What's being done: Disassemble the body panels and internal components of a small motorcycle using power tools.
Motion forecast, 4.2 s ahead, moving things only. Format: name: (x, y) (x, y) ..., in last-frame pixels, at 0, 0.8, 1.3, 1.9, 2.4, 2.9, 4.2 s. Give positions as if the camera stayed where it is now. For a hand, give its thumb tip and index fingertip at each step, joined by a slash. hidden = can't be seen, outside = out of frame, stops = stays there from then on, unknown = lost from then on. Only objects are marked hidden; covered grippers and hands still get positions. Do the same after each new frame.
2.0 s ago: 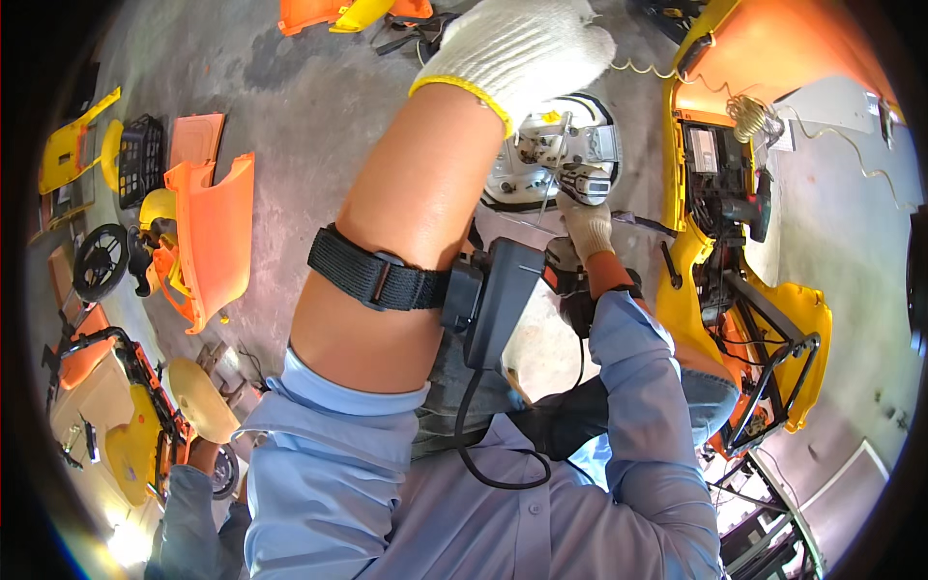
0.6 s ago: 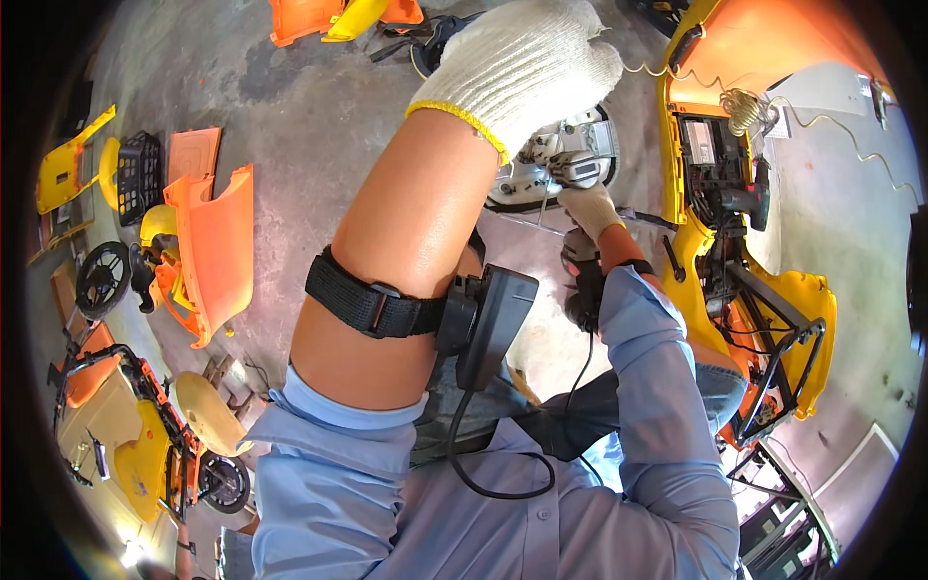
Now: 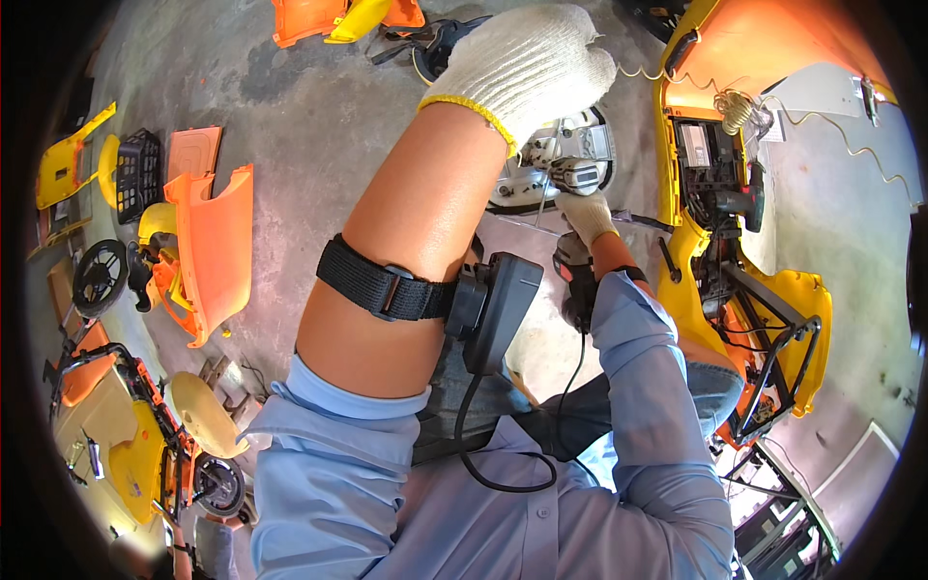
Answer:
grey cordless impact wrench: (576, 178) (564, 175) (561, 183) (731, 242) (731, 303) (696, 301) (770, 372)
left hand: (606, 53)/(580, 42) (599, 64)/(573, 45) (593, 59)/(568, 59) (595, 86)/(584, 61) (657, 218)/(680, 191) (652, 263)/(655, 240) (781, 313)/(837, 306)
right hand: (559, 197)/(563, 202) (557, 191)/(557, 183) (564, 193)/(562, 170) (696, 269)/(712, 207) (692, 335)/(707, 278) (663, 323)/(670, 286) (748, 389)/(760, 365)

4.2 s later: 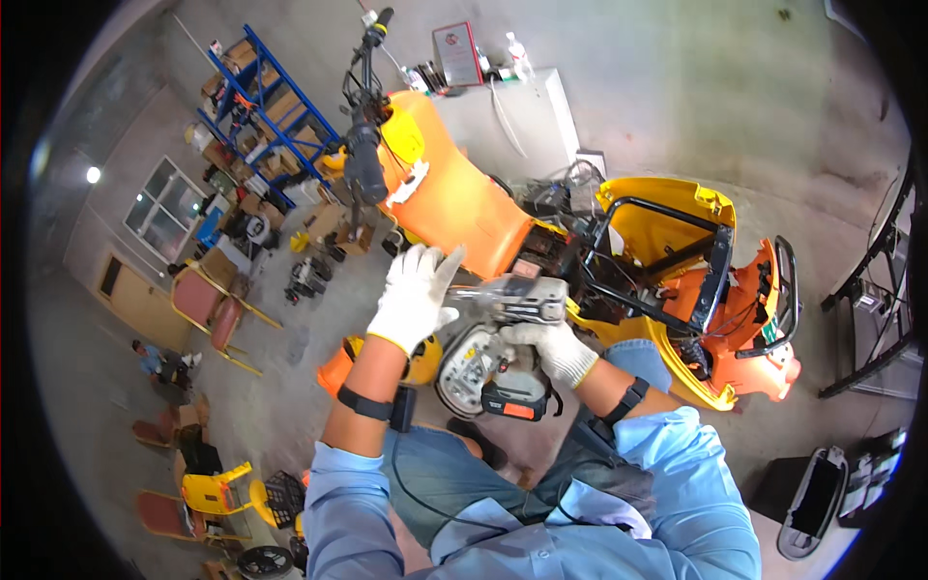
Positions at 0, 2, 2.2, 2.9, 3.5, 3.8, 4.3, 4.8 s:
grey cordless impact wrench: (525, 304) (571, 287) (571, 288) (592, 313) (600, 288) (623, 315) (612, 324) (665, 328)
left hand: (452, 304)/(458, 256) (419, 311)/(403, 296) (438, 311)/(424, 296) (559, 282)/(546, 257) (530, 286)/(525, 269) (543, 278)/(543, 265) (579, 217)/(602, 216) (634, 197)/(666, 197)
right hand: (506, 332)/(497, 318) (545, 308)/(549, 305) (546, 310)/(551, 308) (567, 334)/(579, 337) (576, 321)/(585, 289) (599, 342)/(611, 316) (617, 350)/(615, 314) (653, 353)/(665, 311)

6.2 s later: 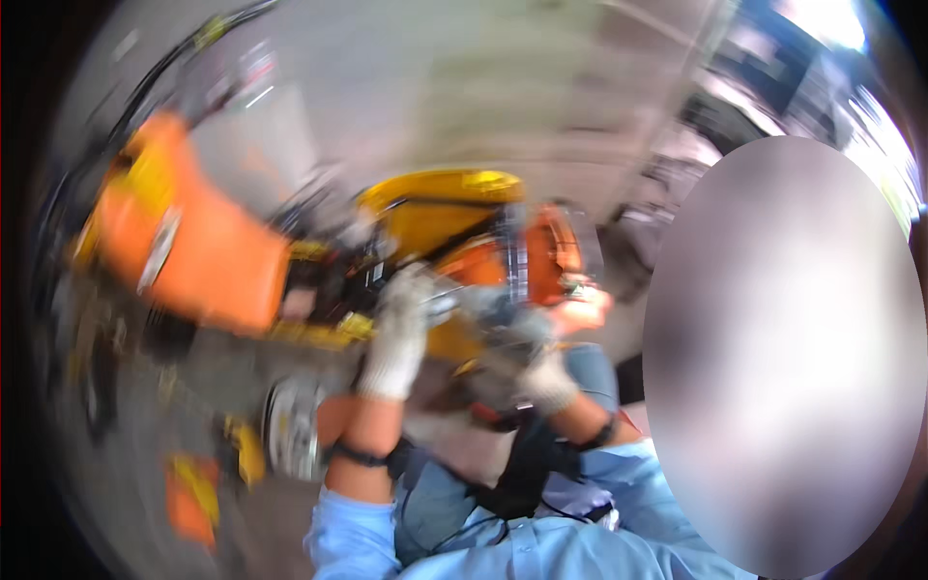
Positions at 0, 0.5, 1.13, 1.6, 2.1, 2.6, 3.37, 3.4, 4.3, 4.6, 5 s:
grey cordless impact wrench: (505, 326) (435, 297) (367, 329) (368, 314) (408, 303) (396, 293) (340, 290) (358, 282) (348, 277) (345, 281) (334, 285)
black tubular rear rack: (583, 246) (583, 246) (583, 246) (583, 246) (583, 246) (583, 246) (583, 246) (583, 246) (582, 250) (589, 253) (605, 272)
orange tail panel with green license plate: (555, 254) (555, 254) (555, 254) (528, 256) (537, 249) (546, 250) (559, 266) stops
left hand: (413, 290)/(428, 278) (441, 341)/(459, 320) (407, 343)/(400, 318) (412, 325)/(402, 305) (444, 320)/(431, 306) (433, 306)/(421, 292) (397, 299)/(380, 278) (395, 297)/(378, 276) (389, 290)/(369, 269) (386, 295)/(366, 275) (377, 298)/(356, 277)
right hand: (474, 364)/(472, 331) (440, 369)/(483, 287) (606, 281)/(601, 283) (541, 238)/(549, 249) (550, 258)/(549, 254) (562, 266)/(562, 267) (580, 242)/(578, 261) (591, 246)/(587, 260) (575, 300)/(576, 302) (577, 303)/(579, 303) (577, 318)/(576, 323)

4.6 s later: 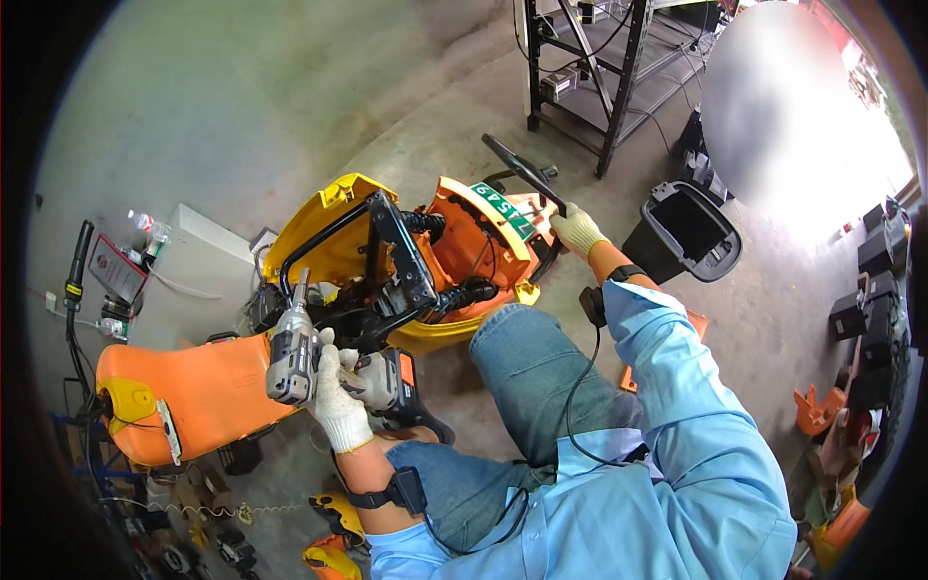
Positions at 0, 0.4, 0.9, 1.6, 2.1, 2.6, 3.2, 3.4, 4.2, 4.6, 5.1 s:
grey cordless impact wrench: (293, 358) (288, 366) (295, 364) (289, 367) (284, 385) (278, 393) (280, 391) (276, 399) (273, 382) (274, 388) (281, 387)
black tubular rear rack: (522, 171) (555, 179) (527, 170) (484, 220) (484, 220) (484, 220) (566, 267) (544, 288) (552, 321) (562, 286) (607, 164)
orange tail panel with green license plate: (490, 222) (490, 222) (490, 222) (476, 237) (457, 236) (458, 240) (487, 246) stops
left hand: (331, 349)/(310, 337) (326, 355)/(305, 343) (328, 355)/(308, 344) (325, 354)/(301, 343) (318, 374)/(299, 363) (313, 376)/(292, 366) (310, 379)/(298, 370) (315, 372)/(308, 360) (300, 373)/(302, 365) (304, 376)/(300, 365) (311, 369)/(299, 365)
right hand: (551, 219)/(556, 215) (563, 231)/(567, 235) (562, 207)/(566, 205) (516, 250)/(521, 209) (485, 239)/(492, 222) (481, 236)/(482, 216) (563, 292)/(565, 270) (562, 294)/(563, 287) (548, 345)/(545, 344) (568, 320)/(574, 314) (637, 216)/(638, 201)

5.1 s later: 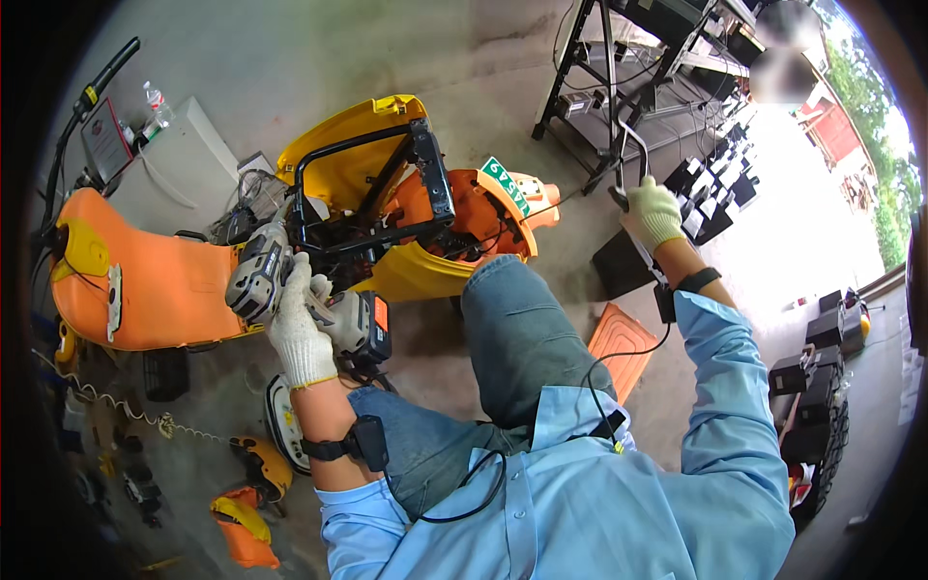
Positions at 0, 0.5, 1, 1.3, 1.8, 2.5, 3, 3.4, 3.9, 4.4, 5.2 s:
grey cordless impact wrench: (261, 275) (264, 273) (262, 265) (268, 261) (265, 263) (252, 283) (245, 289) (256, 283) (261, 292) (257, 286) (244, 301)
black tubular rear rack: (621, 157) (532, 120) (510, 136) (505, 140) (490, 129) stops
orange tail panel with green license plate: (497, 203) (497, 203) (497, 203) (497, 203) (497, 203) (485, 187) (475, 178) (475, 178) (476, 181) (510, 177) (495, 191)
left hand: (303, 261)/(288, 259) (304, 262)/(288, 264) (300, 261)/(288, 253) (304, 258)/(291, 250) (304, 255)/(294, 251) (292, 272)/(282, 271) (283, 280)/(275, 277) (293, 270)/(285, 273) (293, 273)/(286, 275) (294, 270)/(280, 265) (282, 289)/(265, 281)
right hand: (630, 211)/(632, 201) (559, 163)/(562, 158) (547, 159)/(551, 157) (550, 172)/(552, 170) (515, 193)/(524, 185) (490, 180)/(495, 177) (479, 168)/(484, 166) (475, 159)/(484, 157) (471, 179)/(487, 170) (468, 206)/(468, 206) (434, 219)/(442, 222)

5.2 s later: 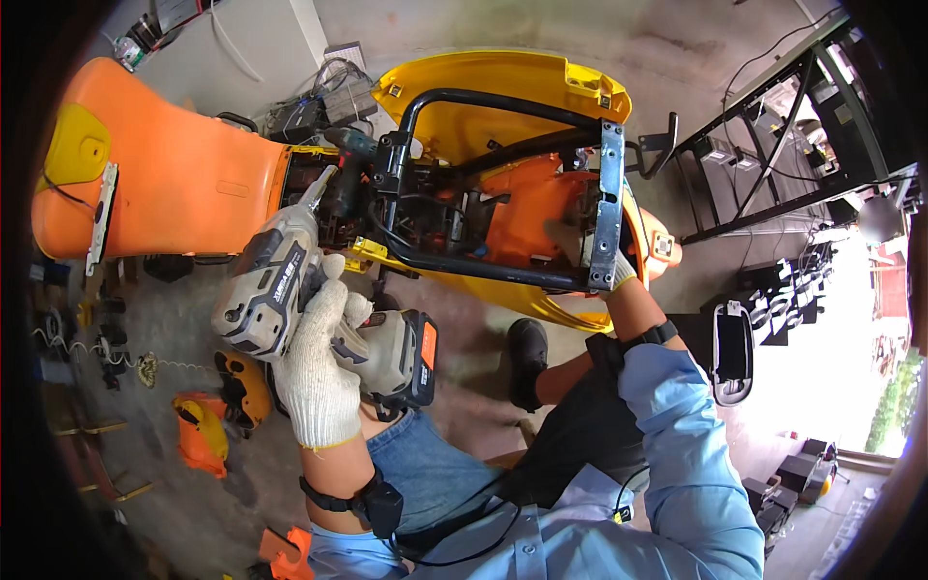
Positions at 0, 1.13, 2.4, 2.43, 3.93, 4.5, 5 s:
grey cordless impact wrench: (271, 286) (280, 259) (308, 288) (302, 294) (291, 300) (238, 293) (255, 265)
black tubular rear rack: (652, 148) (652, 148) (652, 148) (652, 148) (655, 95) (488, 127) (458, 145)
orange tail panel with green license plate: (631, 232) (618, 235) (582, 209) (582, 210) (651, 293) (651, 293) (645, 239)
left hand: (333, 288)/(310, 257) (339, 268)/(326, 243) (373, 297)/(361, 270) (375, 302)/(363, 272) (362, 305)/(345, 264) (301, 283)/(287, 254) (302, 248)/(311, 227)
right hand: (548, 228)/(554, 233) (575, 259)/(564, 248) (569, 273)/(587, 265) (576, 269)/(590, 265) (707, 207)/(739, 172) (648, 184)/(655, 149) (617, 262)/(631, 244)

